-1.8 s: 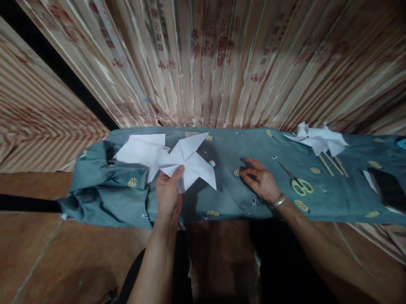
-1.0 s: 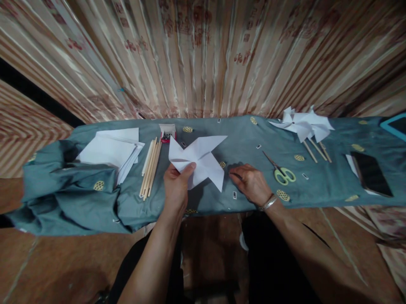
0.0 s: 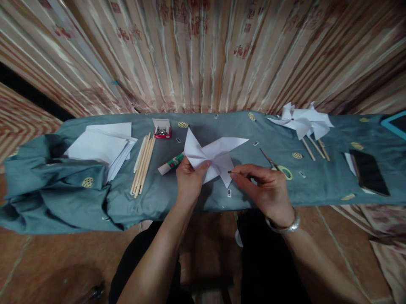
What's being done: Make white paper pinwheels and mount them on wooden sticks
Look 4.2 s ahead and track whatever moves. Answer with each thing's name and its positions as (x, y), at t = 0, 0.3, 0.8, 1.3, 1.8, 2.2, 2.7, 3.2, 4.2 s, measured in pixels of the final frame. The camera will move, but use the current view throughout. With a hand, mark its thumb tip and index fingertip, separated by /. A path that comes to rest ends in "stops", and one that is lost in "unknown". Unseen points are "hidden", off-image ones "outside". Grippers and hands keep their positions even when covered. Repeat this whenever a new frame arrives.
white paper pinwheel: (211, 160) (220, 162) (220, 163) (220, 164) (221, 165) (221, 165) (220, 164) (227, 171) (229, 174)
small metal thumbtack: (229, 172) (226, 170) (223, 168) (223, 168) (224, 168) (224, 169) (220, 165) (227, 173) (229, 175)
left hand: (212, 161)/(204, 157) (222, 164)/(214, 158) (223, 166)/(215, 161) (224, 167)/(216, 160) (224, 168)/(216, 161) (227, 169)/(217, 161) (222, 165)/(214, 160) (230, 174)/(222, 168) (231, 176)/(224, 171)
right hand: (232, 176)/(229, 178) (229, 175)/(224, 176) (227, 172)/(223, 174) (227, 172)/(223, 175) (226, 172)/(224, 174) (225, 172)/(223, 174) (234, 169)/(231, 170) (230, 173)/(233, 176) (231, 177)/(227, 172)

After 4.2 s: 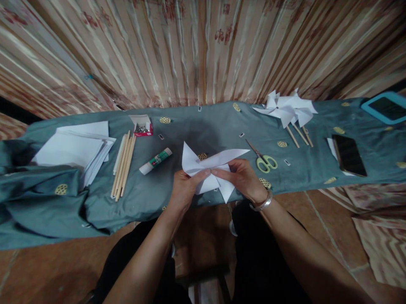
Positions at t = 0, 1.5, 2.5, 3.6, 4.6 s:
white paper pinwheel: (211, 170) (212, 176) stops
left hand: (213, 171)/(207, 166) (214, 177)/(207, 174) (214, 179)/(208, 176) stops
right hand: (211, 172)/(209, 168) (212, 176)/(214, 174) (216, 179)/(216, 176) (212, 177)/(209, 172) (208, 180)/(207, 175)

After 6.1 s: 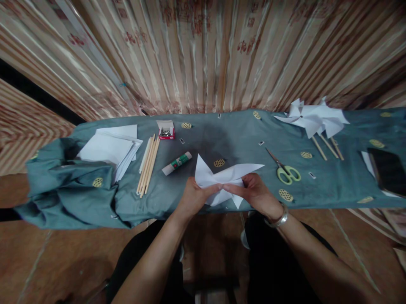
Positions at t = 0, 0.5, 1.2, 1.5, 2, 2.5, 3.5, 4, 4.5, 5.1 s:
white paper pinwheel: (221, 184) (221, 183) (229, 180) (231, 180) (230, 183) (241, 213) (266, 200) (268, 201) (264, 191) (263, 183)
small metal thumbtack: (221, 186) (221, 184) (230, 180) (232, 180) (232, 184) hidden hidden hidden hidden (265, 182)
wooden stick: hidden hidden hidden hidden (143, 156) (220, 186) (251, 185) (253, 188) (229, 191) (235, 194)
left hand: (226, 186)/(221, 178) (223, 184)/(220, 177) (156, 162)/(155, 157) (153, 162)/(153, 160) (146, 162)/(145, 164) (219, 192)/(218, 190) (235, 205)/(224, 217) (233, 207)/(226, 217) (234, 202)/(232, 216) (231, 199)/(236, 198)
right hand: (222, 187)/(218, 183) (221, 186)/(218, 182) (229, 181)/(230, 182) (232, 182)/(230, 181) (231, 186)/(233, 190) (250, 213)/(236, 206) (271, 197)/(272, 191) (270, 202)/(276, 192) (277, 193)/(271, 191) (269, 183)/(263, 180)

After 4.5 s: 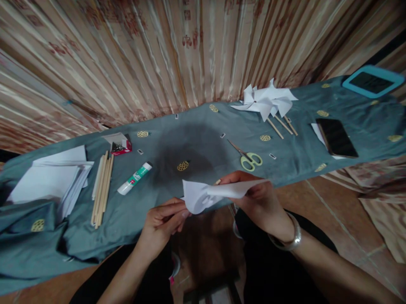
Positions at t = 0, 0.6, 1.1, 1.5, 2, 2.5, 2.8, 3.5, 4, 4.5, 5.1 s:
white paper pinwheel: (213, 193) (212, 184) (214, 181) (208, 178) (197, 182) (186, 195) stops
small metal thumbtack: hidden (214, 183) (215, 180) (209, 178) (198, 181) hidden hidden hidden hidden hidden hidden
wooden stick: (184, 200) (189, 202) hidden hidden hidden hidden (186, 265) (186, 257) (184, 262) stops
left hand: (189, 212)/(189, 227) (184, 210)/(192, 206) (187, 212)/(193, 221) (186, 206)/(188, 221) (183, 215)/(184, 231) (186, 238)/(190, 240) (188, 239)/(192, 235) (188, 234)/(192, 237) (185, 238)/(190, 238) (185, 239)/(192, 235) (181, 242)/(196, 231)
right hand: (225, 192)/(219, 191) (216, 184)/(214, 181) (215, 181)/(213, 176) (209, 178)/(209, 173) (197, 182)/(196, 181) (186, 198)/(194, 193) (188, 198)/(195, 189) (190, 198)/(187, 193) (188, 198)/(186, 193) (185, 200)/(184, 193) (186, 199)/(188, 194)

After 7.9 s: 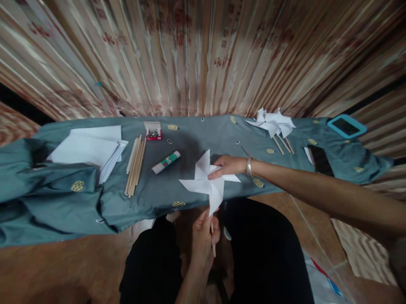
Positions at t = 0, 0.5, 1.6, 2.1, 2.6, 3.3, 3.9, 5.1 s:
white paper pinwheel: (208, 178) (210, 154) (217, 134) (222, 133) (214, 131) (217, 133) (211, 131) (212, 131)
small metal thumbtack: hidden (210, 154) (217, 135) (221, 133) (214, 131) (217, 133) (210, 132) (211, 131)
wooden stick: (212, 225) (216, 204) (215, 175) (220, 171) (212, 168) (215, 168) stops
left hand: (217, 210)/(219, 211) (220, 188)/(219, 187) (221, 162)/(219, 164) (225, 163)/(222, 164) (218, 162)/(214, 161) (221, 163)/(216, 163) stops
right hand: (207, 181)/(216, 180) (258, 139)/(249, 145) (219, 151)/(217, 154) (221, 150)/(218, 155) (249, 140)/(246, 143) (238, 138)/(236, 142) (228, 144)/(228, 150) (226, 146)/(225, 152)

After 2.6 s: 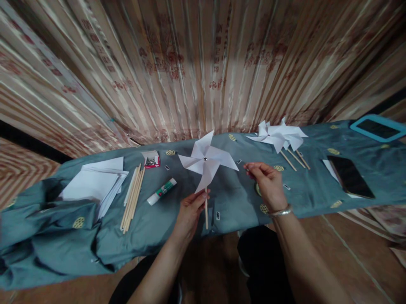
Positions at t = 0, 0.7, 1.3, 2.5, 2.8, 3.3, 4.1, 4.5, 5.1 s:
left hand: (211, 193)/(209, 190) (214, 195)/(211, 192) (213, 197)/(208, 188) (214, 198)/(209, 189) stops
right hand: (245, 165)/(243, 168) (232, 164)/(232, 166) (220, 172)/(223, 178) (218, 176)/(219, 181) (214, 180)/(215, 185) (235, 168)/(236, 174) (229, 166)/(231, 169) (223, 172)/(226, 175) (216, 179)/(217, 182)

